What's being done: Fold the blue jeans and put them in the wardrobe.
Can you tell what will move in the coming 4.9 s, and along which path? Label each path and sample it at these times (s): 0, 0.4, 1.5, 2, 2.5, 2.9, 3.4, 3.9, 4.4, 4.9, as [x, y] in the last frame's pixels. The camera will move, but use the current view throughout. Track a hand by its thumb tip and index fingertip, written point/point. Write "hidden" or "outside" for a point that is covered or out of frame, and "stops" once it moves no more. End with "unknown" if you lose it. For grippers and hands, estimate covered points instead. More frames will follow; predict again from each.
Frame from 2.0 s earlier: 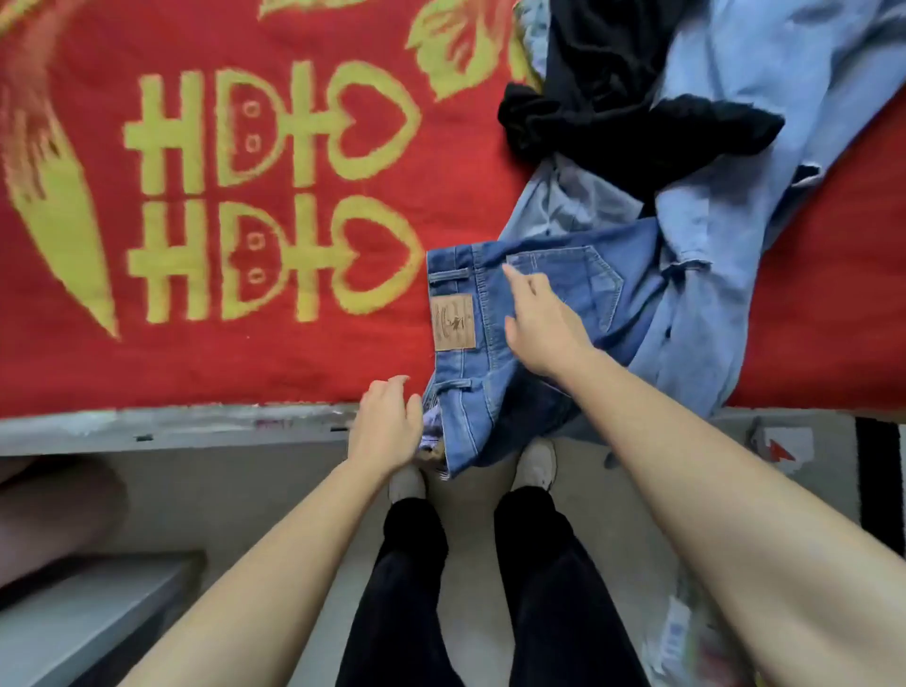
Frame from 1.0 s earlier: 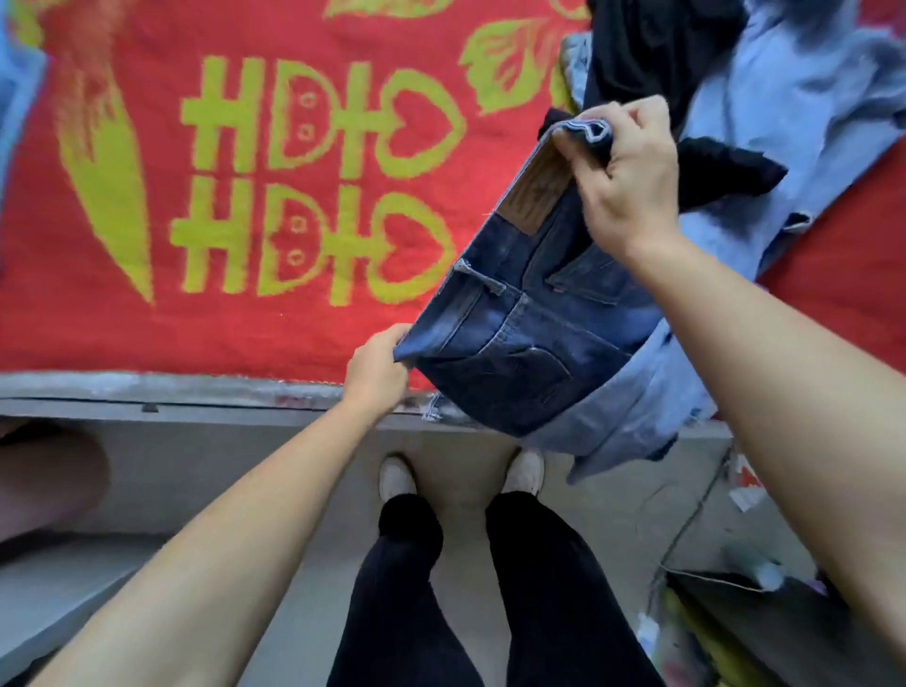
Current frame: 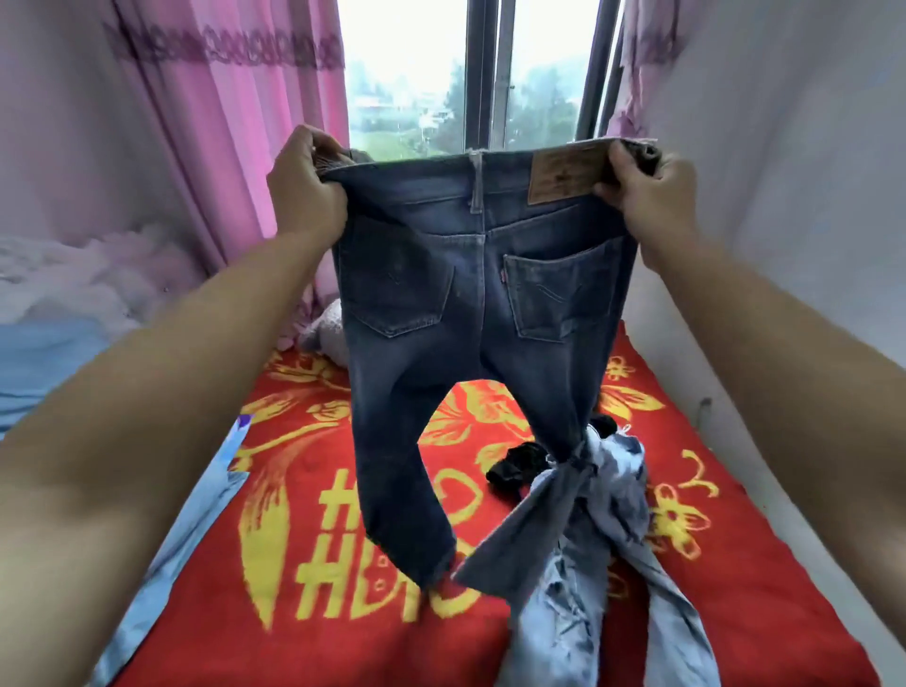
blue jeans: [478, 305] [445, 268] [451, 484] [419, 391] [379, 279] [389, 559] [385, 615] [388, 634] [383, 639] [390, 643]
left hand: [323, 196]/[340, 160] [237, 125]/[253, 81] [345, 430]/[345, 425] unknown
right hand: [611, 147]/[608, 157] [584, 14]/[580, 38] [511, 392]/[515, 398] unknown

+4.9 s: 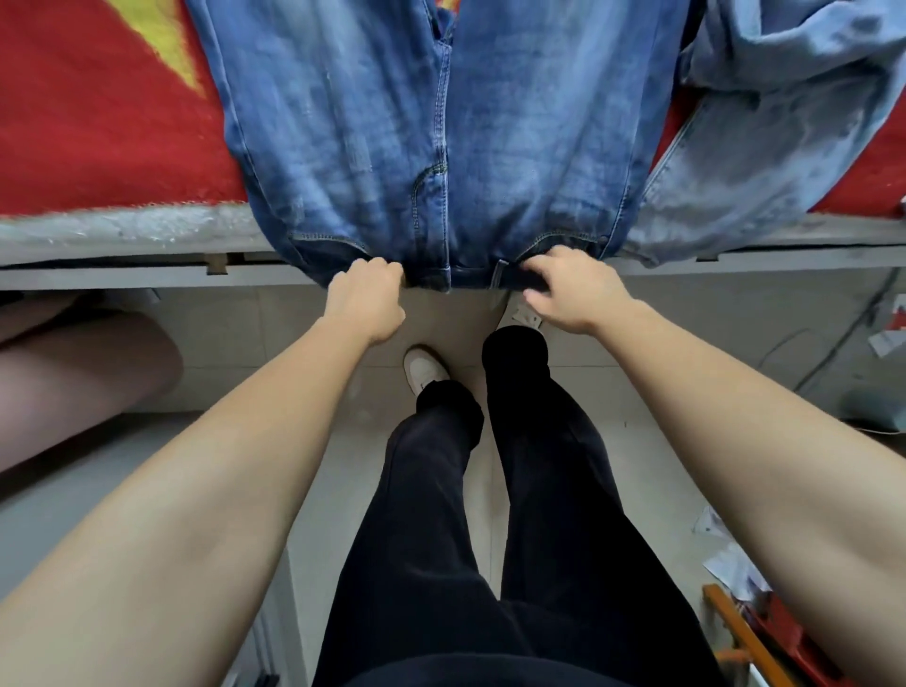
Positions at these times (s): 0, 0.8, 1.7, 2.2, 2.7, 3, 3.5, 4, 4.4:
blue jeans: [444, 120] [451, 84] outside [308, 95] [272, 31] outside outside outside outside
left hand: [386, 299]/[392, 280] [578, 197]/[560, 200] [372, 211]/[389, 185] [247, 232]/[255, 214] [222, 89]/[209, 99] [229, 72]/[231, 66] outside outside outside
right hand: [528, 290]/[523, 267] [649, 82]/[655, 92] outside outside outside outside outside outside outside

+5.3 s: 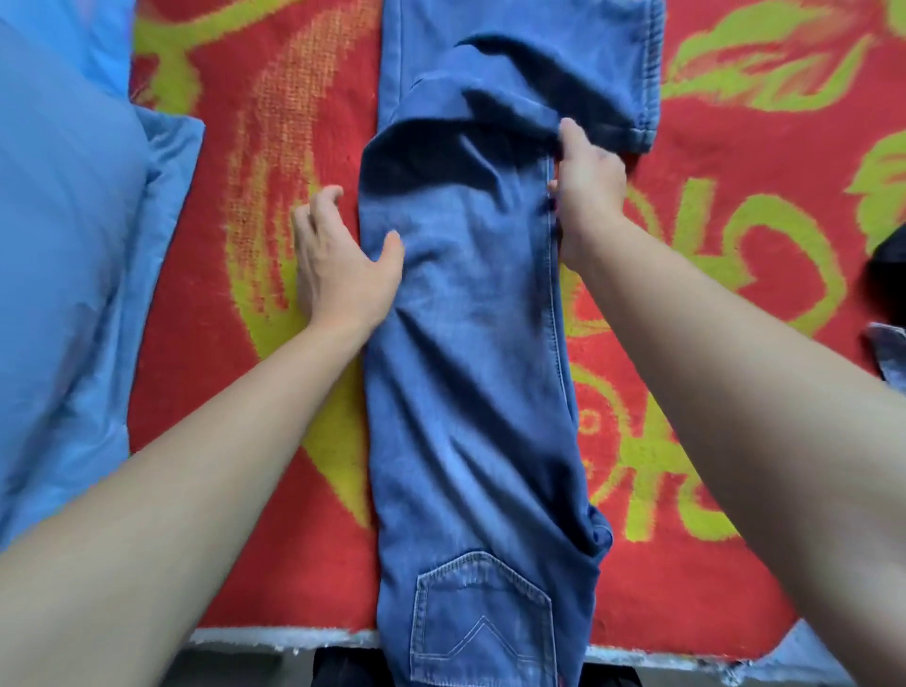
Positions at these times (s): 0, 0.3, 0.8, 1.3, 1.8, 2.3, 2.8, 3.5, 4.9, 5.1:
blue jeans: [474, 333] [468, 290] [479, 231] [479, 225] [481, 218] [478, 255] [484, 353] [478, 403] outside outside
left hand: [391, 235]/[339, 197] [414, 77]/[412, 79] [421, 48]/[425, 82] [416, 46]/[411, 70] [375, 98]/[340, 42] [372, 95]/[339, 43] [469, 307]/[456, 249] [454, 542]/[442, 479] outside outside
right hand: [562, 127]/[553, 161] [639, 40]/[625, 51] outside [505, 46]/outside outside outside [520, 329]/[533, 276] [503, 514]/[532, 457] outside outside

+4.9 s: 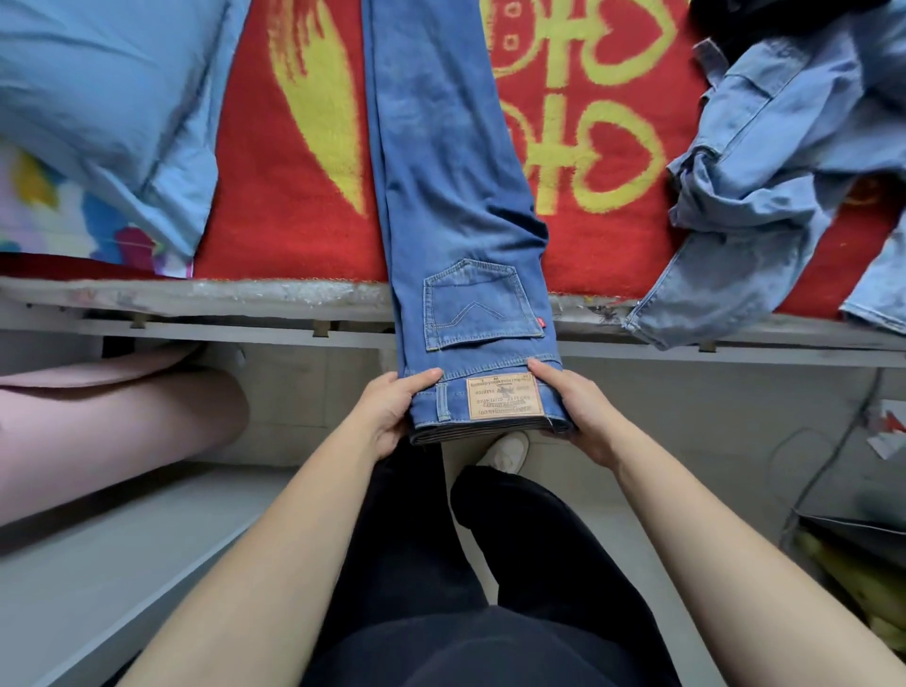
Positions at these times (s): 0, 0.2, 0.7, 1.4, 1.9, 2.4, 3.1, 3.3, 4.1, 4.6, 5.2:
blue jeans: [456, 205] [453, 181] [441, 158] [441, 164] [442, 161] [439, 140] [443, 157] [440, 124] [436, 115] [439, 130] [436, 112]
left hand: [444, 378]/[438, 375] [416, 334]/[388, 306] [390, 186]/[398, 171] [406, 154]/[390, 182] [442, 275]/[427, 205] [399, 255]/[421, 202] [397, 227]/[403, 194] [393, 118]/[367, 112] [403, 92]/[382, 55] [434, 169]/[419, 139] [408, 208]/[437, 159]
right hand: [528, 364]/[518, 377] [536, 325]/[542, 304] [494, 149]/[495, 161] [466, 175]/[474, 145] [493, 272]/[494, 211] [493, 249]/[486, 198] [504, 191]/[509, 159] [484, 99]/[508, 74] [479, 92]/[488, 48] [454, 186]/[472, 137] [489, 191]/[465, 151]

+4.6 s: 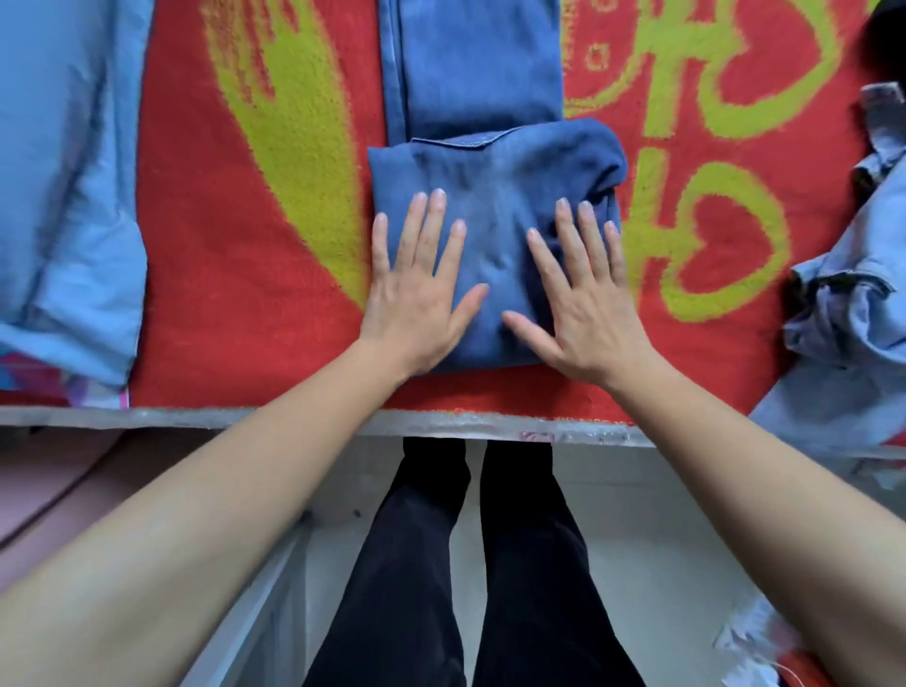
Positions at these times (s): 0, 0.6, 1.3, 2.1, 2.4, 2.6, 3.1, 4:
blue jeans: [493, 220] [506, 232] [502, 188] [497, 193] [496, 193] [496, 203] [498, 189] hidden
left hand: [485, 287]/[459, 226] [460, 382]/[499, 293] [452, 182]/[440, 120] [459, 213]/[416, 226] [457, 210]/[429, 213] [449, 221]/[412, 228] [436, 327]/[465, 233] unknown
right hand: [511, 306]/[540, 231] [587, 373]/[545, 289] [567, 151]/[567, 84] [550, 193]/[576, 182] [545, 193]/[587, 178] [548, 209]/[588, 194] [551, 302]/[539, 232] unknown

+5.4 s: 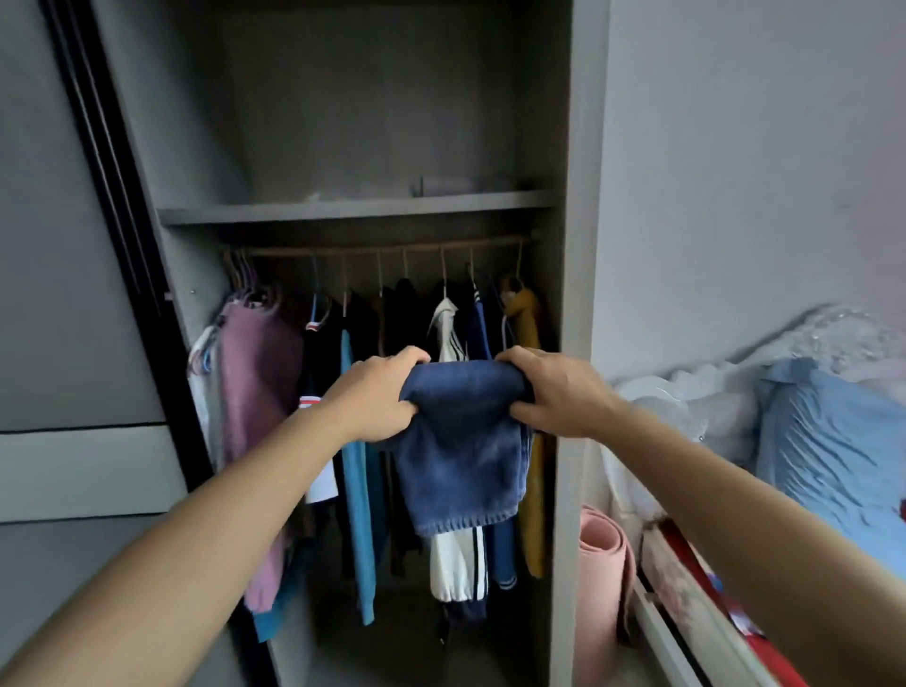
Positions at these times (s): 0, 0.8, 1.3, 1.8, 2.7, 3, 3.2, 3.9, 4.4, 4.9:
blue jeans: [460, 436] [363, 95] [365, 123] [346, 116] [347, 185] [346, 187] [349, 186] [364, 190] [364, 190] hidden
left hand: [409, 402]/[427, 362] [307, 53]/[320, 6] [319, 89]/[329, 53] [314, 94]/[320, 64] [327, 193]/[328, 183] [316, 196]/[327, 188] [321, 203]/[329, 193] [332, 148]/[318, 116] [517, 201]/[499, 163] outside
right hand: [510, 407]/[495, 361] [405, 53]/[398, 2] [392, 94]/[386, 61] [379, 94]/[374, 66] [375, 191]/[371, 178] [377, 198]/[373, 184] [386, 201]/[373, 183] [419, 155]/[429, 130] [646, 237]/[668, 196] outside

